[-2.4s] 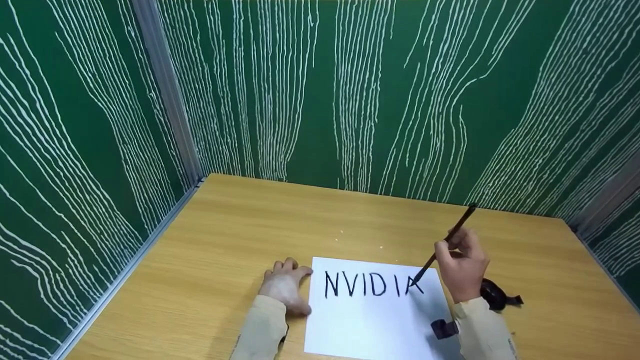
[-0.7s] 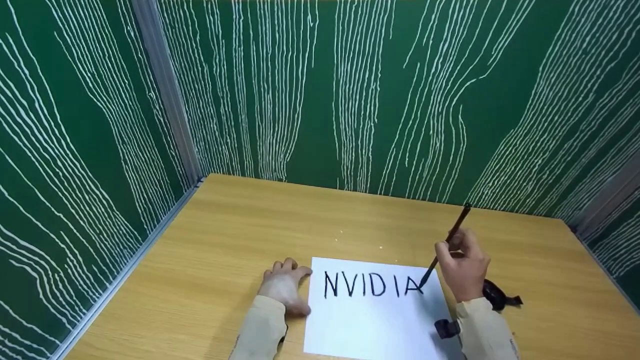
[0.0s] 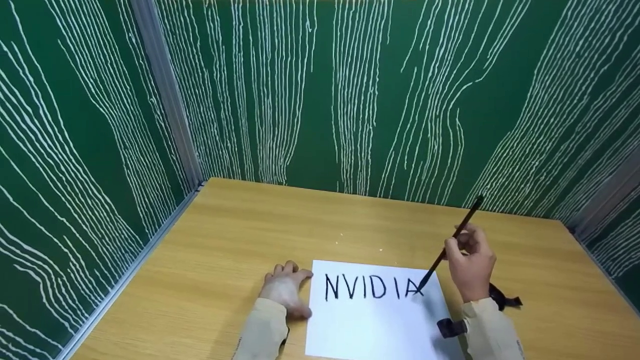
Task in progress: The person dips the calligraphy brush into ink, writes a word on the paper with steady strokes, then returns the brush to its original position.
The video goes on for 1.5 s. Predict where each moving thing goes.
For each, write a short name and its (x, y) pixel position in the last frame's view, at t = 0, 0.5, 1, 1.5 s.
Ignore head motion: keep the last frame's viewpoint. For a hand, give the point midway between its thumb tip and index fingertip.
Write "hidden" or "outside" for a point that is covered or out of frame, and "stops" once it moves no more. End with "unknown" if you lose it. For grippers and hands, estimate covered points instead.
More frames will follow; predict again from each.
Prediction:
dark calligraphy brush: (450, 245) (462, 243) (480, 243) (502, 256)
right hand: (466, 231) (485, 224) (502, 220) (515, 228)

